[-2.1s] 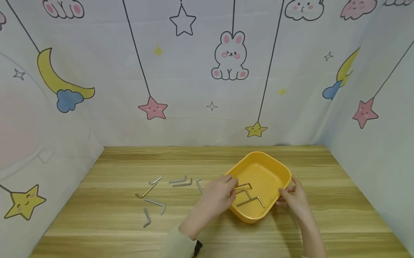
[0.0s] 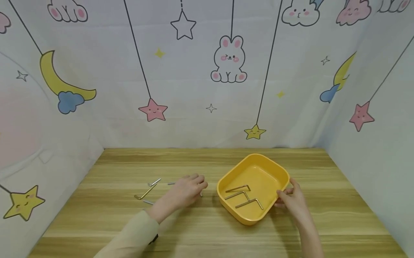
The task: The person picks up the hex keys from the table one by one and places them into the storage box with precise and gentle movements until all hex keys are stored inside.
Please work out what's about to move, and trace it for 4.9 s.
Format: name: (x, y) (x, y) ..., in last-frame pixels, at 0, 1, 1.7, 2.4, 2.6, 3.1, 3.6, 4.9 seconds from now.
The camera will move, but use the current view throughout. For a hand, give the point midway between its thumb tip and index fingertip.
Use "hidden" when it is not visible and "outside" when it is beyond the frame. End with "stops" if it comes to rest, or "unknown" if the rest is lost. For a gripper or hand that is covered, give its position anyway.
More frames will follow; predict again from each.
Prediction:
left hand: (199, 187) (201, 190) (201, 190) (202, 189) (203, 189) (204, 188) (205, 182) (218, 174)

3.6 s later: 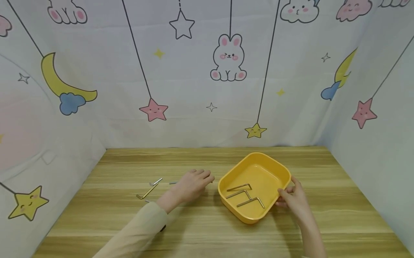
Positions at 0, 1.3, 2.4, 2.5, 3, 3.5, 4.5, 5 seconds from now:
silver hex key: (213, 181) hidden hidden hidden hidden hidden (234, 191) (234, 191)
left hand: (206, 181) (218, 173) (237, 179) (237, 181) (238, 180) (239, 181) (231, 181) (222, 183)

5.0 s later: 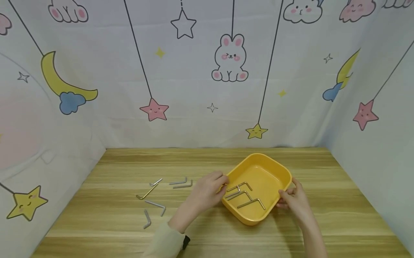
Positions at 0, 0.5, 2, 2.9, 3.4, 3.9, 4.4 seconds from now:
left hand: (223, 184) (209, 186) (186, 186) stops

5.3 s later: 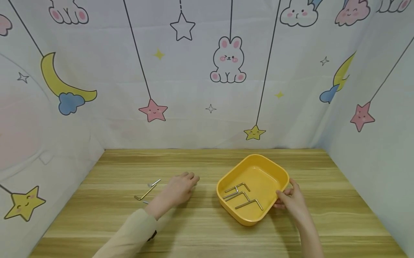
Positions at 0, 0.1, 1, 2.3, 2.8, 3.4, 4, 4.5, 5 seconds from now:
silver hex key: hidden hidden (208, 182) (240, 185) (244, 189) (249, 191) (253, 193) (256, 196) (256, 197)
left hand: (191, 184) (192, 185) (202, 184) (233, 185) (239, 188) (241, 190) (247, 192) (251, 193) (251, 191)

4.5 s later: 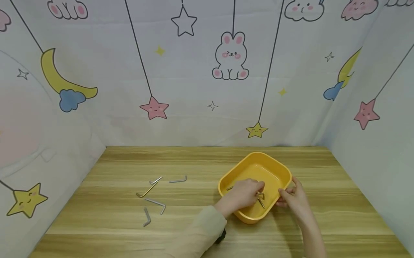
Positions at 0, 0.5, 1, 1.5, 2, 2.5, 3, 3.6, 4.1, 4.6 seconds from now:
left hand: (253, 192) (253, 189) (247, 190) (233, 187) (223, 181) (209, 176) (196, 174) (183, 176) (180, 178) (180, 179)

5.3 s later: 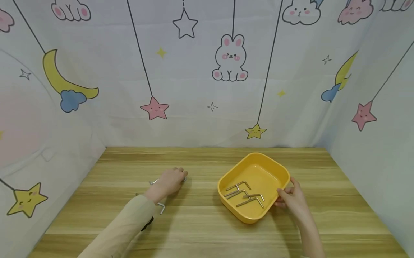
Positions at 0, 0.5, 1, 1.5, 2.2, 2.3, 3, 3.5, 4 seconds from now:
silver hex key: hidden hidden hidden hidden (195, 182) (195, 181) (204, 182) (213, 182) (224, 183)
left hand: (180, 178) (179, 180) (181, 180) (183, 180) (190, 182) (190, 181) (199, 182) (208, 182) (219, 183)

